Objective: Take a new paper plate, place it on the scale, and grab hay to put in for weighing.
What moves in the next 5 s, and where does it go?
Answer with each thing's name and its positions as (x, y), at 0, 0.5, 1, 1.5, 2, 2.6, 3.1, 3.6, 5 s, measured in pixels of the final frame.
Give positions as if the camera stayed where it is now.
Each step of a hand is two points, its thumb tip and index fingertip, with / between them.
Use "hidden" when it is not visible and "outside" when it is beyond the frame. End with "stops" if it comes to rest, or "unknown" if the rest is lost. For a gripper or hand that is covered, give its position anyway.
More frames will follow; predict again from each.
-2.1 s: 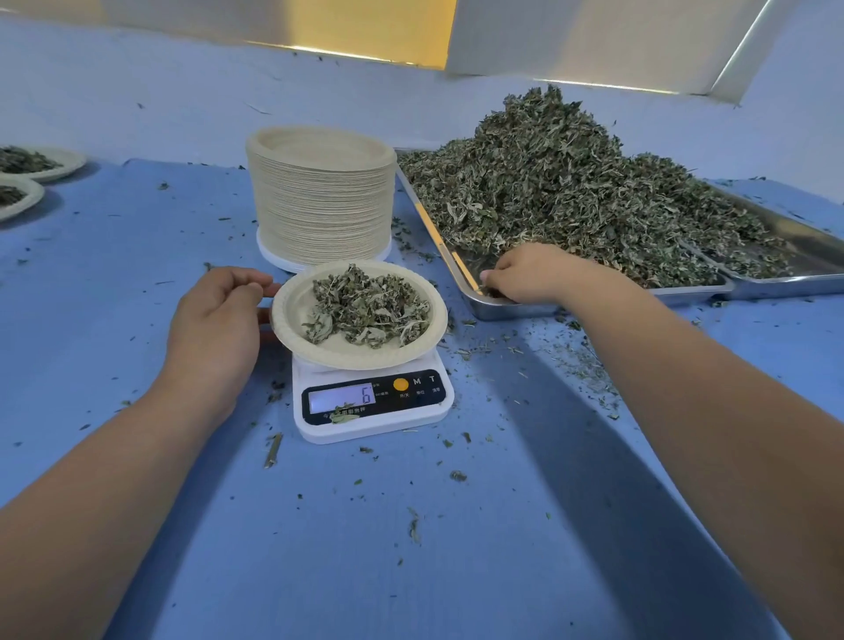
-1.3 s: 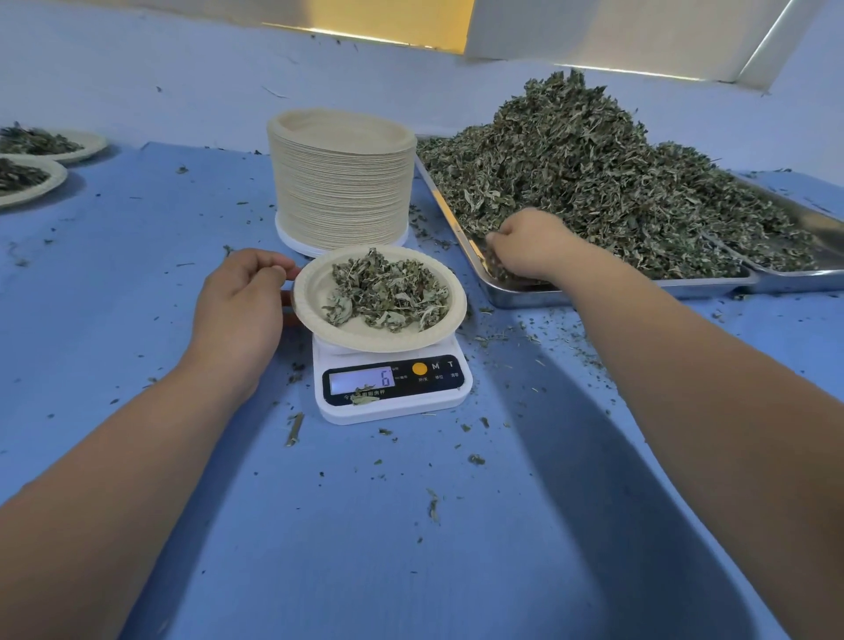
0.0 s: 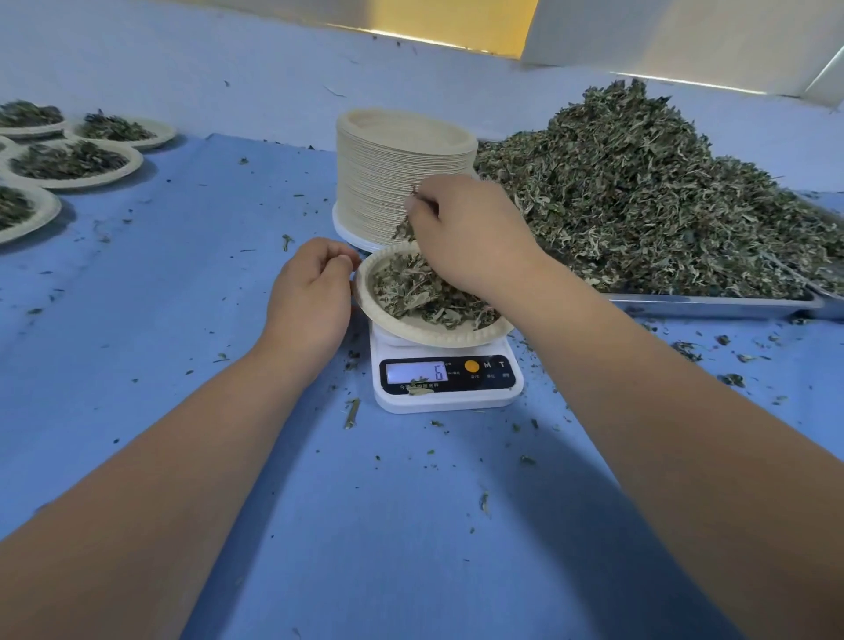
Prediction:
pinch of dried hay: (411, 235) (442, 266) (442, 266) (442, 266) hidden hidden hidden hidden hidden
small tuft of hay: hidden hidden hidden hidden (454, 248) (573, 217) hidden hidden hidden
left hand: (338, 260)/(362, 262) (384, 247)/(382, 219) (375, 253)/(376, 230) (377, 256)/(381, 232) (375, 252)/(381, 233) (373, 254)/(381, 236) (374, 252)/(383, 237) (353, 243)/(371, 234) (358, 247)/(380, 239)
right hand: (414, 193)/(435, 227) (509, 196)/(523, 237) (535, 190)/(540, 231) (533, 222)/(515, 229) (427, 242)/(427, 249) (558, 197)/(550, 205) (480, 225)/(473, 224) (398, 264)/(406, 258) (449, 248)/(436, 234)

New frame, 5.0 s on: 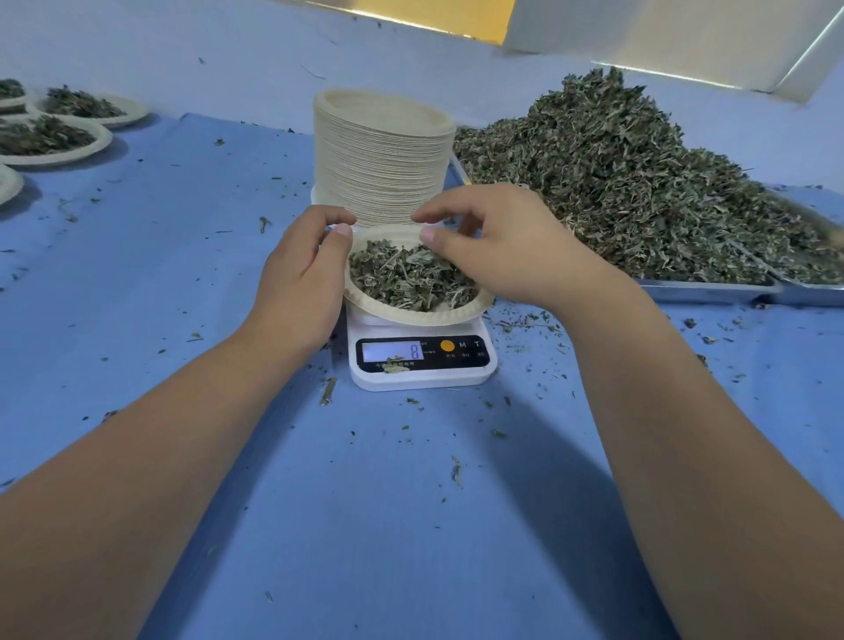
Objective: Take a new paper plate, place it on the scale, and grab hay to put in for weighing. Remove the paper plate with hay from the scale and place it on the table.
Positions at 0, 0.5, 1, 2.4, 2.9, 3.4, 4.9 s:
paper plate with hay: (417, 276) (417, 276) (417, 276) (408, 277) (210, 272) outside outside
small sprig of hay: hidden (416, 247) (418, 229) hidden hidden hidden hidden
left hand: (335, 226)/(357, 219) (335, 225)/(358, 221) (337, 227)/(358, 222) (340, 222)/(346, 237) (118, 207)/(161, 216) outside (339, 190)/(350, 157)
right hand: (425, 228)/(413, 215) (431, 238)/(421, 238) (434, 225)/(428, 219) (471, 254)/(462, 262) (267, 332)/(284, 292) outside (454, 215)/(454, 201)

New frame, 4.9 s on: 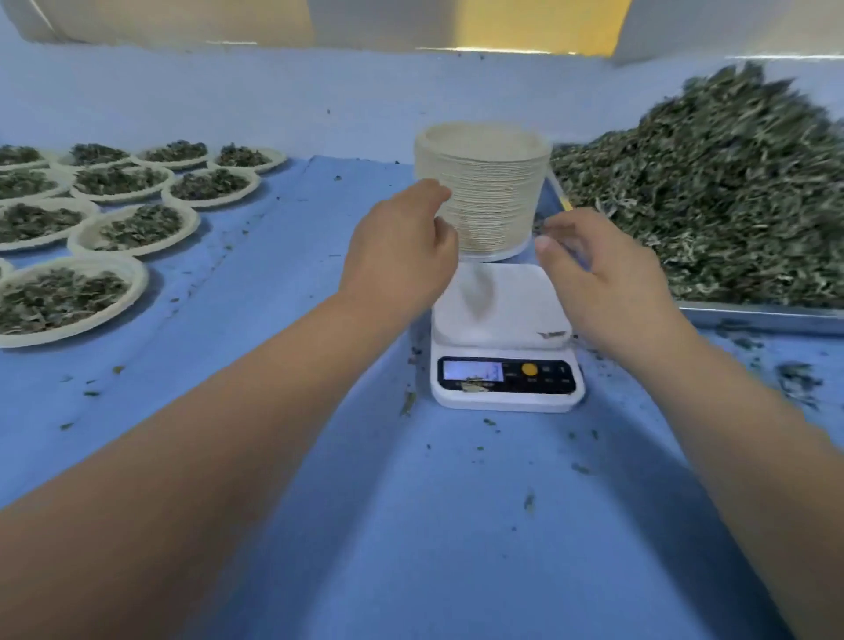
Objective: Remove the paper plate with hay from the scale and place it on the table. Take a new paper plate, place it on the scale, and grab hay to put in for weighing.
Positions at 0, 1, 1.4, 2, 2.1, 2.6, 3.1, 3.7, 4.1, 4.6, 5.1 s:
beige paper plate: (483, 143) (483, 143) (487, 130) (484, 206) (490, 241) (492, 280) (491, 293) stops
left hand: (429, 218)/(442, 187) (451, 159)/(483, 141) (438, 149)/(467, 123) (417, 204)/(431, 189) (422, 237)/(438, 220) (424, 269)/(426, 248) (394, 272)/(406, 245) (402, 281)/(428, 274) (393, 271)/(414, 264) (396, 264)/(420, 258) (396, 250)/(430, 254)
right hand: (541, 238)/(543, 223) (606, 261)/(601, 264) (605, 261)/(599, 271) (598, 256)/(605, 228) (575, 262)/(598, 211) (578, 292)/(568, 236) (612, 310)/(575, 250) (609, 304)/(573, 252) (614, 300)/(581, 252) (610, 210)/(599, 203) (577, 228)/(581, 231)

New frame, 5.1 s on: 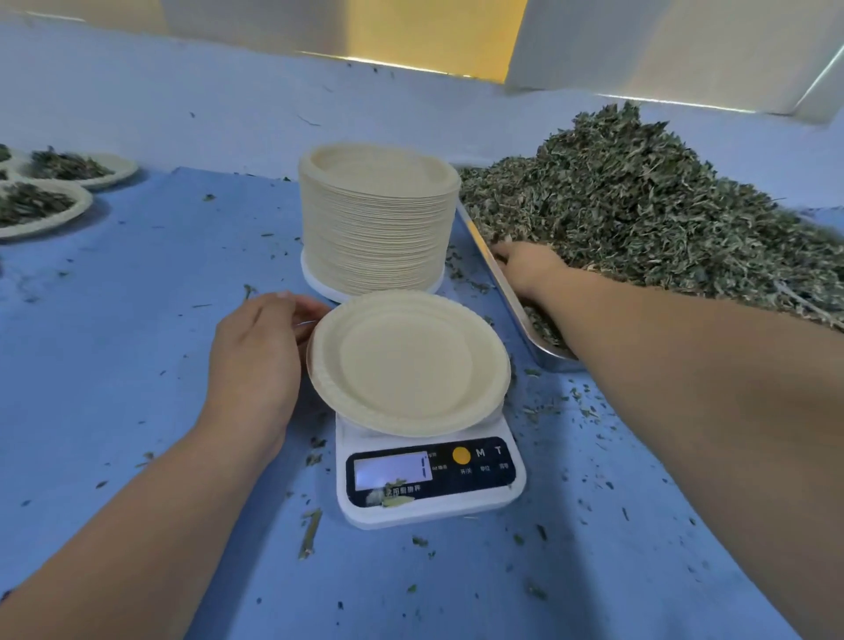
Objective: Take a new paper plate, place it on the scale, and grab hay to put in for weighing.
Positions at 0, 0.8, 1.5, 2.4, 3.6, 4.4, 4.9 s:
handful of dried hay: hidden (535, 290) (544, 269) (549, 266) (389, 349) (407, 356) (407, 356)
left hand: (283, 305)/(328, 309) (289, 315)/(328, 315) (287, 318)/(326, 315) (291, 313)/(334, 314) (290, 313)/(333, 318) (303, 319)/(337, 320) (304, 319)/(344, 326)
right hand: (490, 261)/(493, 262) (524, 308)/(521, 269) (552, 262)/(545, 254) (553, 263)/(544, 255) (383, 343)/(363, 316) (485, 309)/(465, 312) (538, 302)/(522, 305)

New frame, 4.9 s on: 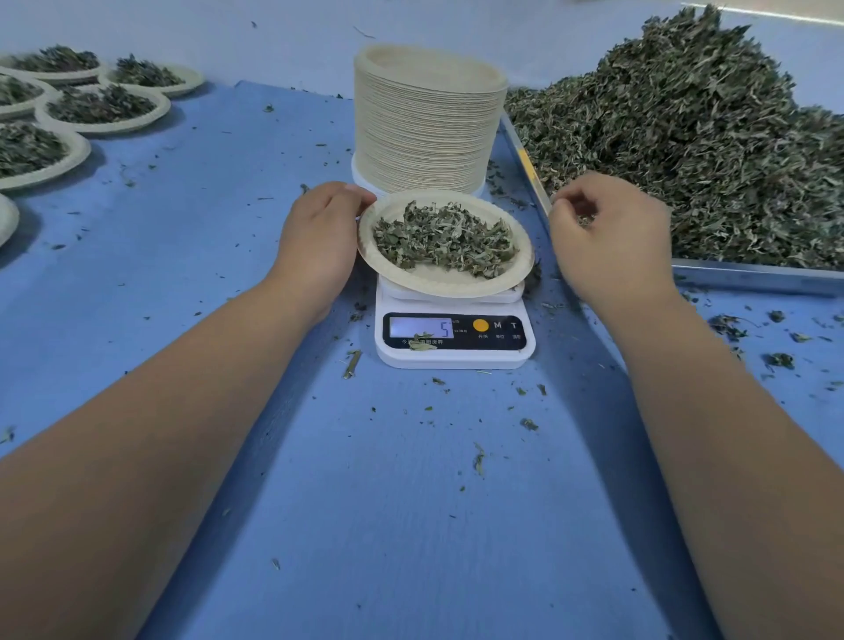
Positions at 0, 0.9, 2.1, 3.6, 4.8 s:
left hand: (354, 201)/(388, 210) (348, 194)/(373, 197) (340, 196)/(369, 201) (345, 197)/(372, 204) (356, 181)/(377, 186)
right hand: (569, 200)/(553, 206) (578, 201)/(589, 246) (471, 114)/(490, 163) (520, 212)/(507, 215) (562, 209)/(554, 222)

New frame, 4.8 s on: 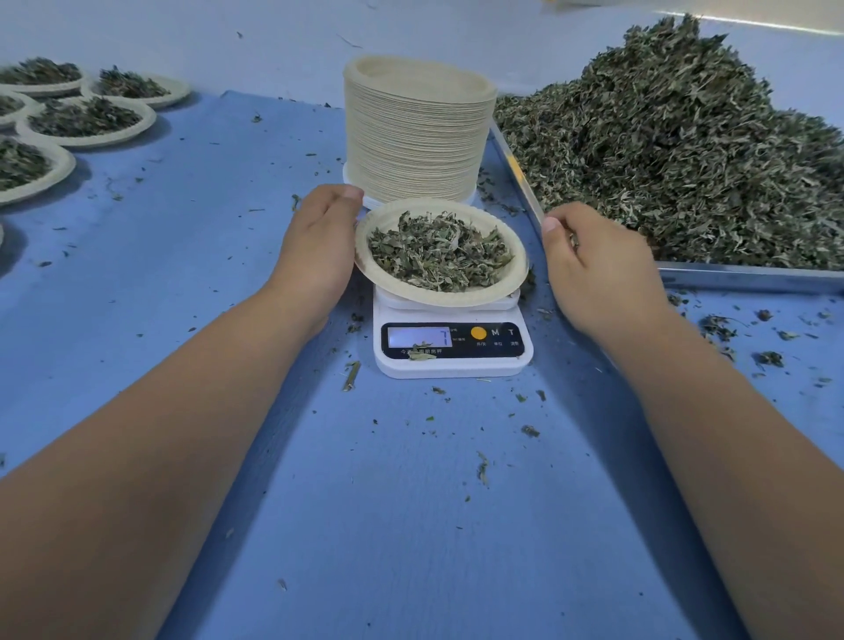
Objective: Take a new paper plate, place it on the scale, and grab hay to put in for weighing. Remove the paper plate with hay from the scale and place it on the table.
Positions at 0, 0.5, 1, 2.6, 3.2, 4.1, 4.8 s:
beige paper plate: (440, 252) (429, 251) (290, 266) outside outside hidden hidden
handful of dried hay: (438, 251) (425, 251) (285, 269) outside outside hidden hidden
left hand: (349, 192)/(371, 196) (361, 195)/(376, 192) (168, 219)/(199, 197) outside (402, 152)/(418, 162) (384, 107)/(408, 111) (390, 101)/(454, 65)
right hand: (554, 216)/(546, 228) (500, 226)/(500, 235) (332, 352)/(346, 306) outside (404, 220)/(386, 185) (517, 244)/(504, 240) (514, 245)/(501, 241)

